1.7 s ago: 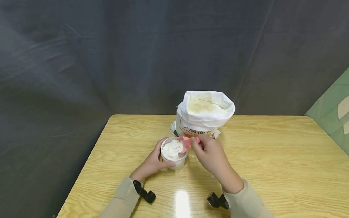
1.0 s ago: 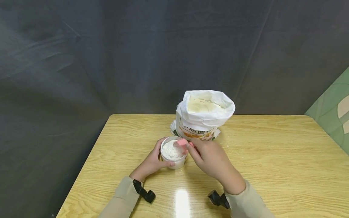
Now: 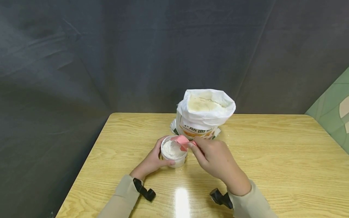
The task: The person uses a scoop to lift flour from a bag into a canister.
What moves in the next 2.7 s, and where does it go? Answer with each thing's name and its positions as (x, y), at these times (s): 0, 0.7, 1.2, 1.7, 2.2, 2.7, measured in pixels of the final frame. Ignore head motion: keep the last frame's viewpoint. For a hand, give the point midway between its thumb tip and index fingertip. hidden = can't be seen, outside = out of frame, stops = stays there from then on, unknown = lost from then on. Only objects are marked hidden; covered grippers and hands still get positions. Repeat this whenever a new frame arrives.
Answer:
pink plastic scoop: (183, 141) (187, 140) (188, 138) (201, 126) (223, 98) (207, 101)
right hand: (197, 149) (201, 145) (208, 141) (228, 129) (247, 102) (222, 99)

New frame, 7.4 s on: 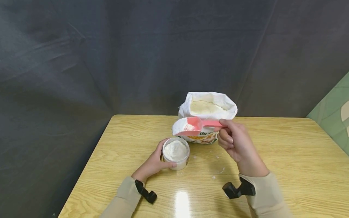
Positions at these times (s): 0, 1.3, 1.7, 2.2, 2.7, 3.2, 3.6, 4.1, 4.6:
pink plastic scoop: (197, 125) (188, 141) (187, 142) (184, 145) (184, 145) (186, 144) (186, 145) (192, 139) (193, 135)
right hand: (222, 127) (206, 138) (203, 139) (201, 144) (198, 145) (199, 145) (200, 148) (207, 143) (212, 138)

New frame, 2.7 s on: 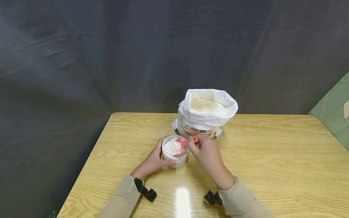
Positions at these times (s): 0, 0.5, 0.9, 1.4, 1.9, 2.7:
pink plastic scoop: (184, 144) (186, 142) (186, 143) (192, 138) (193, 134) (205, 122)
right hand: (197, 144) (198, 143) (200, 146) (207, 141) (212, 136) (232, 125)

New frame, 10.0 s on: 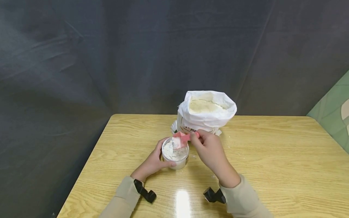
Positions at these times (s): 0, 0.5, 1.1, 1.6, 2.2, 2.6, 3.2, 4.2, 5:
pink plastic scoop: (184, 139) (181, 141) (181, 143) (183, 140) (184, 139) (183, 140) (186, 139) (187, 136) (233, 136)
right hand: (198, 139) (194, 143) (191, 145) (193, 139) (198, 143) (198, 142) (202, 142) (205, 139) (259, 129)

